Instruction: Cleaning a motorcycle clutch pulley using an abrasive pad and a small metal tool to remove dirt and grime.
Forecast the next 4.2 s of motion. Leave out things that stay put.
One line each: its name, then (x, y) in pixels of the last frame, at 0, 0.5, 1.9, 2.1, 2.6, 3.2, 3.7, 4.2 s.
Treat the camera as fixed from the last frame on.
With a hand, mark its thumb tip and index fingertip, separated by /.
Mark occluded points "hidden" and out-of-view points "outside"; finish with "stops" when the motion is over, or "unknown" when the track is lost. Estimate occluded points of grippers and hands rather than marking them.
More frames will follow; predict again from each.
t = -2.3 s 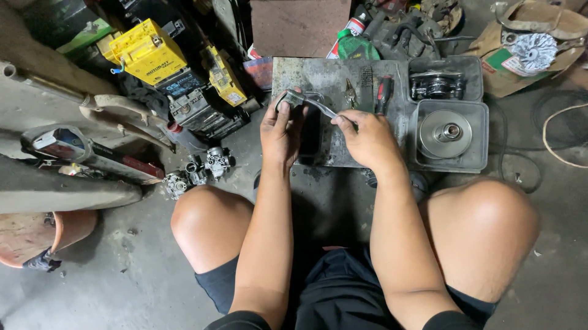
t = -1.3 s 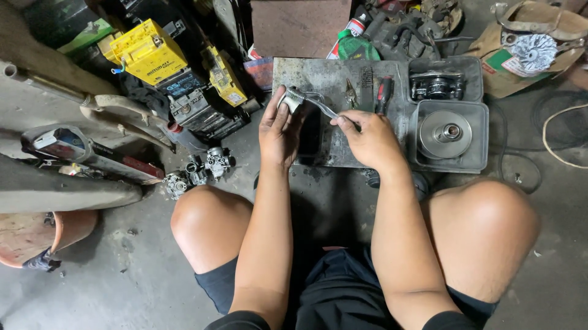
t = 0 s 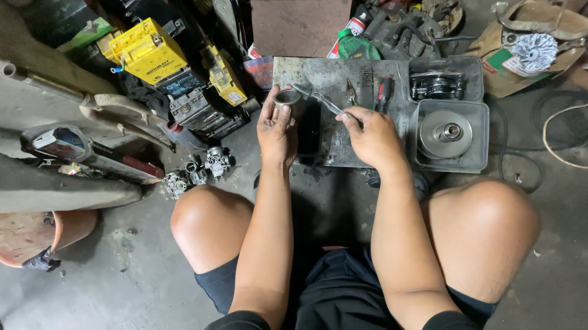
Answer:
flanged metal sleeve: (288, 98) (284, 97) (285, 109) (286, 113) (285, 100) (290, 105) (282, 102) (278, 96)
toothbrush with green grip: (331, 106) (319, 115) (324, 110) (323, 111) (319, 115) (325, 107) (326, 111) (320, 115)
left hand: (288, 105)/(273, 87) (275, 105)/(273, 90) (258, 100)/(290, 109) (261, 99)/(292, 113) (264, 100)/(282, 106) (272, 101)/(285, 107) (260, 101)/(277, 99) (267, 104)/(269, 94)
right hand: (345, 118)/(340, 117) (334, 124)/(330, 123) (338, 117)/(335, 116) (337, 118)/(334, 118) (333, 120)/(329, 120) (336, 115)/(333, 116) (340, 119)/(335, 120) (334, 122)/(329, 122)

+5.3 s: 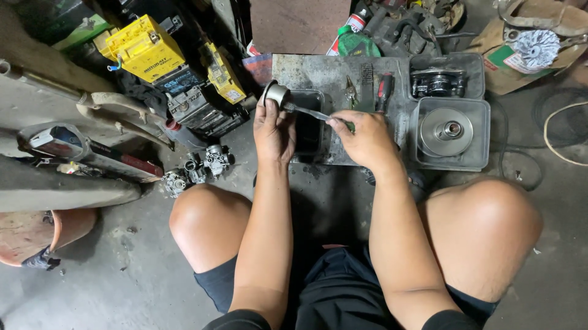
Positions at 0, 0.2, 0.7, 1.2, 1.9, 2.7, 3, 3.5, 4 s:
flanged metal sleeve: (277, 95) (278, 96) (287, 95) (290, 98) (283, 99) (284, 98) (285, 101) (283, 98) (282, 105)
toothbrush with green grip: (318, 115) (320, 110) (320, 117) (319, 126) (317, 116) (313, 131) (318, 121) (314, 124) (313, 126)
left hand: (268, 97)/(269, 90) (271, 97)/(269, 91) (284, 99)/(278, 89) (285, 104)/(281, 87) (279, 96)/(274, 102) (277, 104)/(266, 84) (282, 100)/(268, 94) (277, 95)/(269, 94) (266, 95)/(277, 83)
right hand: (337, 121)/(332, 119) (335, 117)/(332, 113) (332, 126)/(331, 123) (329, 133)/(324, 138) (324, 124)/(322, 118) (319, 135)/(312, 142) (326, 130)/(326, 127) (319, 130)/(317, 127) (317, 130)/(315, 131)

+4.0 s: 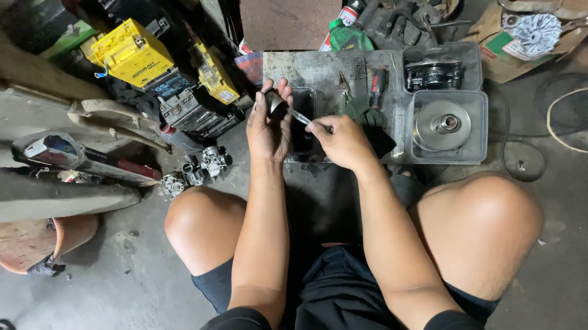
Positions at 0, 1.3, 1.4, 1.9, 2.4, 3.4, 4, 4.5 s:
flanged metal sleeve: (275, 103) (270, 93) (270, 96) (274, 96) (273, 93) (275, 93) (279, 89) (268, 96)
toothbrush with green grip: (308, 122) (307, 115) (305, 119) (310, 118) (303, 125) (303, 126) (317, 114) (295, 129)
right hand: (312, 127)/(310, 127) (310, 123)/(310, 118) (310, 127)/(308, 124) (314, 123)/(315, 123) (308, 129)/(303, 134) (308, 130)/(304, 139) (320, 121)/(321, 117) (300, 134)/(296, 140)

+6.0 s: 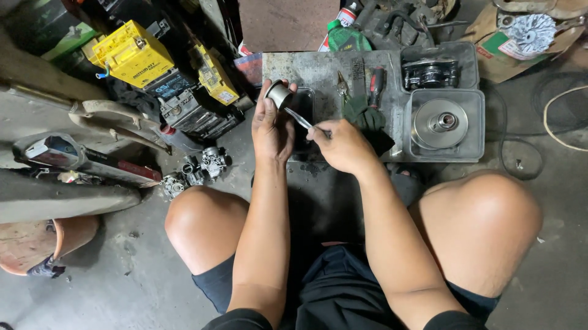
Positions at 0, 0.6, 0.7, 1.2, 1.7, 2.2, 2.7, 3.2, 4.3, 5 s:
flanged metal sleeve: (279, 94) (276, 94) (277, 93) (275, 100) (275, 99) (277, 100) (281, 101) (303, 102) (350, 116) (359, 137)
dark green cloth: (367, 119) (367, 119) (367, 119) (367, 119) (367, 119) (367, 119) (367, 119) (364, 117) (390, 99) (388, 98)
left hand: (267, 99)/(265, 82) (265, 97)/(252, 79) (268, 97)/(253, 84) (277, 95)/(252, 90) (275, 96)/(251, 95) (279, 96)/(254, 94) (282, 99)/(258, 95) (319, 109)/(285, 84) (360, 134)/(348, 93) (370, 151)/(380, 112)
right hand: (313, 131)/(310, 133) (316, 129)/(313, 133) (321, 126)/(320, 124) (336, 135)/(334, 141) (316, 145)/(321, 143) (311, 149)/(319, 136) (315, 148)/(323, 136) (368, 134)/(373, 131) (387, 101)/(395, 82) (387, 101)/(392, 85)

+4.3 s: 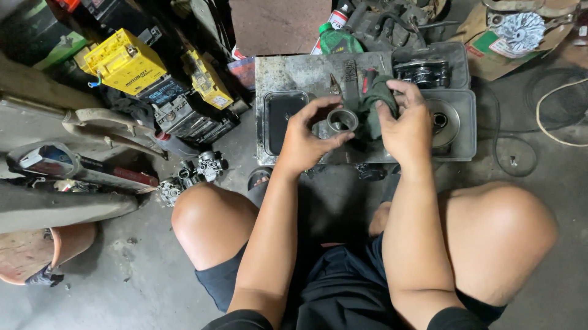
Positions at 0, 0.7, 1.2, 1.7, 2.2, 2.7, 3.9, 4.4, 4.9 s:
flanged metal sleeve: (342, 121) (352, 142) (354, 131) (338, 124) (332, 131) (322, 110) (360, 127) (366, 116) (364, 92)
dark green cloth: (375, 105) (367, 107) (365, 109) (355, 102) (353, 105) (366, 106) (383, 113) (380, 103) (386, 92)
left hand: (353, 138)/(339, 99) (362, 155)/(371, 117) (359, 143)/(357, 108) (347, 133)/(341, 102) (337, 138)/(339, 107) (328, 117)/(325, 88) (381, 143)/(375, 79) (383, 134)/(362, 87) (363, 102)/(366, 109)
right hand: (378, 106)/(386, 86) (379, 105)/(383, 89) (377, 114)/(371, 109) (367, 120)/(370, 121) (359, 124)/(362, 106) (400, 105)/(389, 101) (378, 135)/(381, 116) (377, 115)/(377, 99) (379, 97)/(389, 85)

